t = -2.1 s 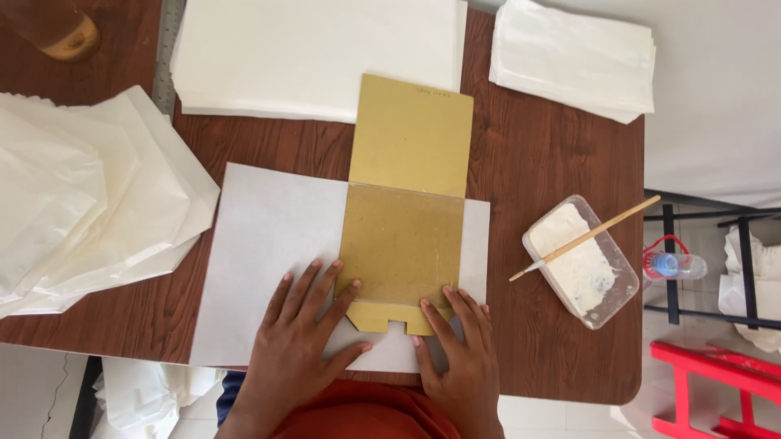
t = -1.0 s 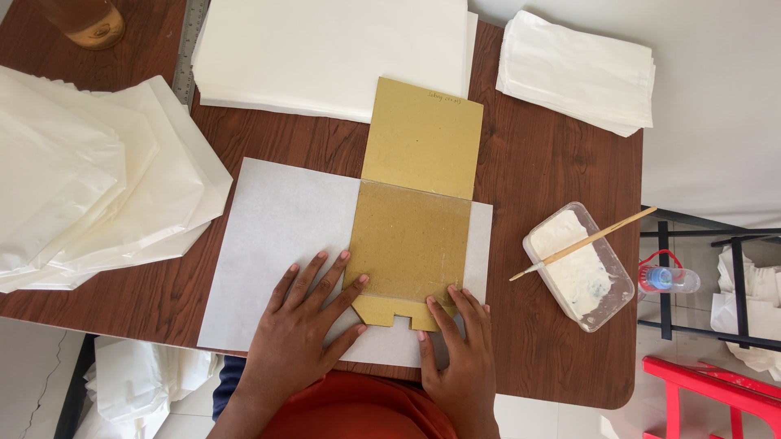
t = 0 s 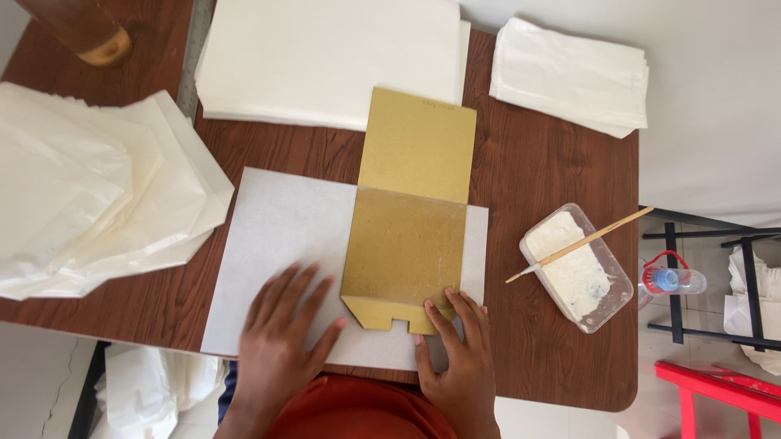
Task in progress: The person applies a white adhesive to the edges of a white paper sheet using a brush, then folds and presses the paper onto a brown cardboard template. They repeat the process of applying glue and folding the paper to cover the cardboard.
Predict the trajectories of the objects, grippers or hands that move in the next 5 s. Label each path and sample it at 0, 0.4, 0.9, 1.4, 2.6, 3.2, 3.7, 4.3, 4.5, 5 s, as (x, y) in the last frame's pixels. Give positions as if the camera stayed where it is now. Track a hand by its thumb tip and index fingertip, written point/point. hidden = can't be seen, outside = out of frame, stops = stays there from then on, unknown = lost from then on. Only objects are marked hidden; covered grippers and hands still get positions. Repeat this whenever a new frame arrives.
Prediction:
white paper sheet: (320, 256) (314, 266) (401, 283) (411, 293) (395, 289) stops
left hand: (344, 320)/(330, 280) (277, 348)/(248, 326) (408, 376)/(429, 350) (403, 327)/(416, 276) (410, 315)/(424, 255) (412, 282)/(442, 228) (410, 280)/(440, 229) (408, 283)/(438, 232) (407, 284)/(437, 232) (403, 286)/(420, 230)
right hand: (420, 336)/(427, 305) (418, 342)/(422, 309) (458, 357)/(453, 301) (461, 350)/(443, 311) (444, 332)/(445, 294) (424, 341)/(438, 302) (343, 424)/(324, 337) (393, 391)/(390, 347) (443, 341)/(449, 305) (443, 342)/(436, 312)

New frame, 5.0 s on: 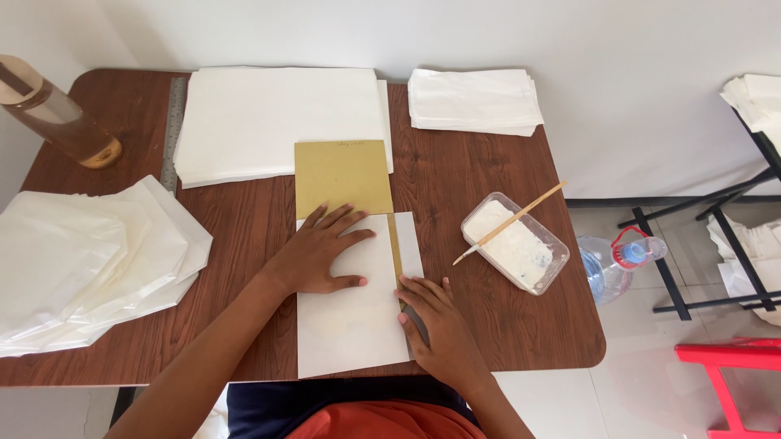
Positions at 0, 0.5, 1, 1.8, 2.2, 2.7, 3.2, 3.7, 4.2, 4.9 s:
wooden glue brush: (509, 223) (509, 223) (509, 223) (509, 223) (509, 223) (510, 222) (526, 213) (610, 187) (607, 193) (577, 178)
left hand: (366, 282)/(373, 234) (366, 281)/(366, 230) (354, 310)/(354, 246) (348, 325)/(348, 246) (351, 326)/(349, 242) (363, 311)/(360, 242) (370, 300)/(362, 243) (370, 299)/(359, 244) (370, 297)/(359, 243) (372, 323)/(362, 231)
right hand: (402, 315)/(394, 294) (410, 309)/(395, 286) (386, 325)/(387, 291) (379, 324)/(382, 291) (412, 298)/(409, 282) (542, 170)/(540, 207) (566, 165)/(553, 185) (665, 176)/(634, 187) (661, 181)/(629, 190) (639, 144)/(618, 165)

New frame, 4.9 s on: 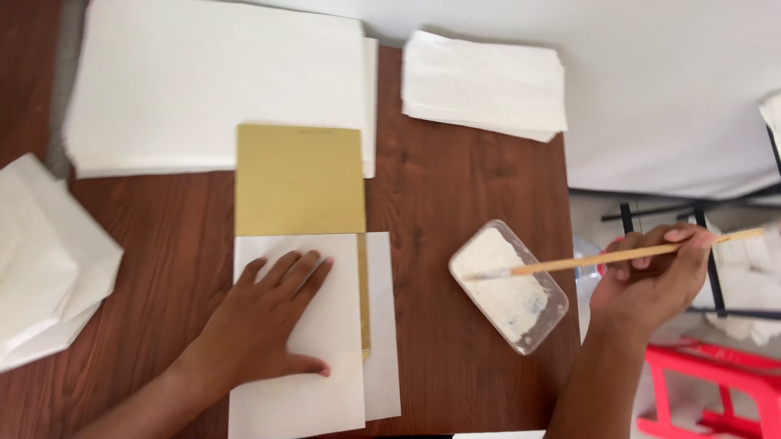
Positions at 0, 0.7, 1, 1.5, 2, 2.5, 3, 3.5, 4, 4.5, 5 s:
wooden glue brush: (613, 256) (408, 346) (401, 349) (453, 281) (432, 337) (458, 267) (436, 328) (457, 262) (448, 313) (667, 260) (619, 254)
left hand: (329, 373)/(325, 263) (330, 383)/(317, 252) (331, 381)/(318, 252) (333, 381)/(324, 251) (332, 381)/(324, 250) (332, 381)/(322, 250) (333, 382)/(324, 250) (331, 382)/(323, 250) (332, 381)/(325, 250) (328, 374)/(330, 248) (302, 272)/(321, 251)
right hand: (712, 236)/(667, 247) (420, 381)/(440, 373) (410, 362)/(411, 364) (451, 270)/(449, 272) (427, 351)/(429, 333) (456, 257)/(451, 263) (430, 337)/(429, 321) (459, 250)/(447, 255) (450, 303)/(432, 309) (706, 245)/(672, 255) (685, 241)/(633, 252)

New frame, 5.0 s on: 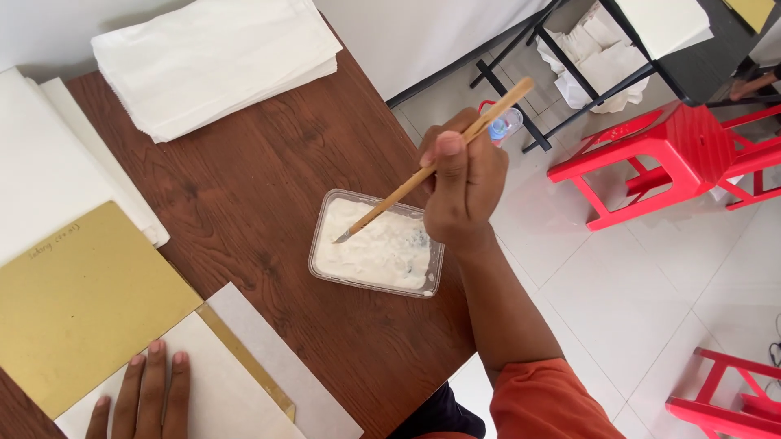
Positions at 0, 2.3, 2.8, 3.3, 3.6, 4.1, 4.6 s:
wooden glue brush: (433, 165) (371, 343) (351, 400) (327, 377) (352, 398) (339, 345) outside
left hand: (167, 392)/(176, 352) outside/(171, 358) stops
right hand: (455, 132)/(431, 165) (391, 321)/(404, 342) (366, 400)/(369, 385) (344, 386)/(346, 370) (360, 406)/(363, 385) (341, 326)/(351, 336) outside

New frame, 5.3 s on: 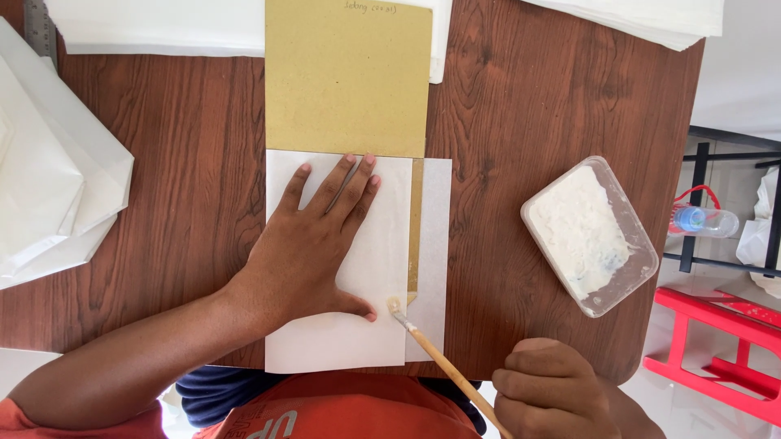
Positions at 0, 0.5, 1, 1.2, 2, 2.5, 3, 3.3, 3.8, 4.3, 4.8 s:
wooden glue brush: (482, 405) (558, 338) (463, 410) (481, 428) outside outside outside outside outside (573, 306) (529, 413)
right hand: (495, 406)/(517, 407) (586, 341)/(547, 332) (514, 405)/(547, 411) (496, 421)/outside outside outside outside outside outside (627, 288)/(599, 297) (535, 434)/(551, 415)

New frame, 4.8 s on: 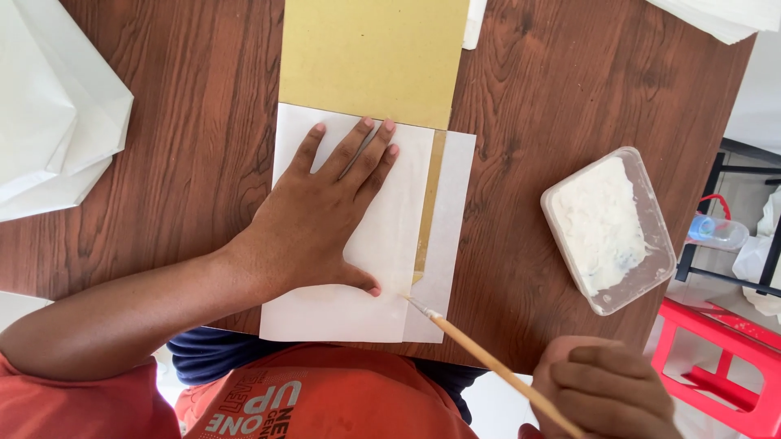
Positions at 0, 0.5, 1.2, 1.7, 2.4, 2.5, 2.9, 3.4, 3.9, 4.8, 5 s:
wooden glue brush: (537, 400) (534, 408) (582, 339) (505, 387) (588, 371) (668, 305) (688, 235) (621, 217) (620, 227) (627, 235) (627, 235)
left hand: (378, 296)/(395, 147) (377, 297)/(393, 148) (379, 296)/(398, 146) (379, 296)/(396, 146) (381, 292)/(399, 142) (382, 294)/(403, 140) (370, 256)/(402, 142) (344, 250)/(391, 137) (355, 256)/(387, 146) (354, 272)/(384, 146) (355, 271)/(385, 147)
right hand: (542, 422)/(559, 405) (535, 419)/(575, 413) (630, 339)/(593, 336) (535, 407)/(525, 388) (649, 387)/(597, 371) (779, 301)/(712, 305) outside/(779, 227) (728, 175)/(697, 226) (774, 193)/(740, 209) (405, 250)/(445, 220) (418, 224)/(459, 187)

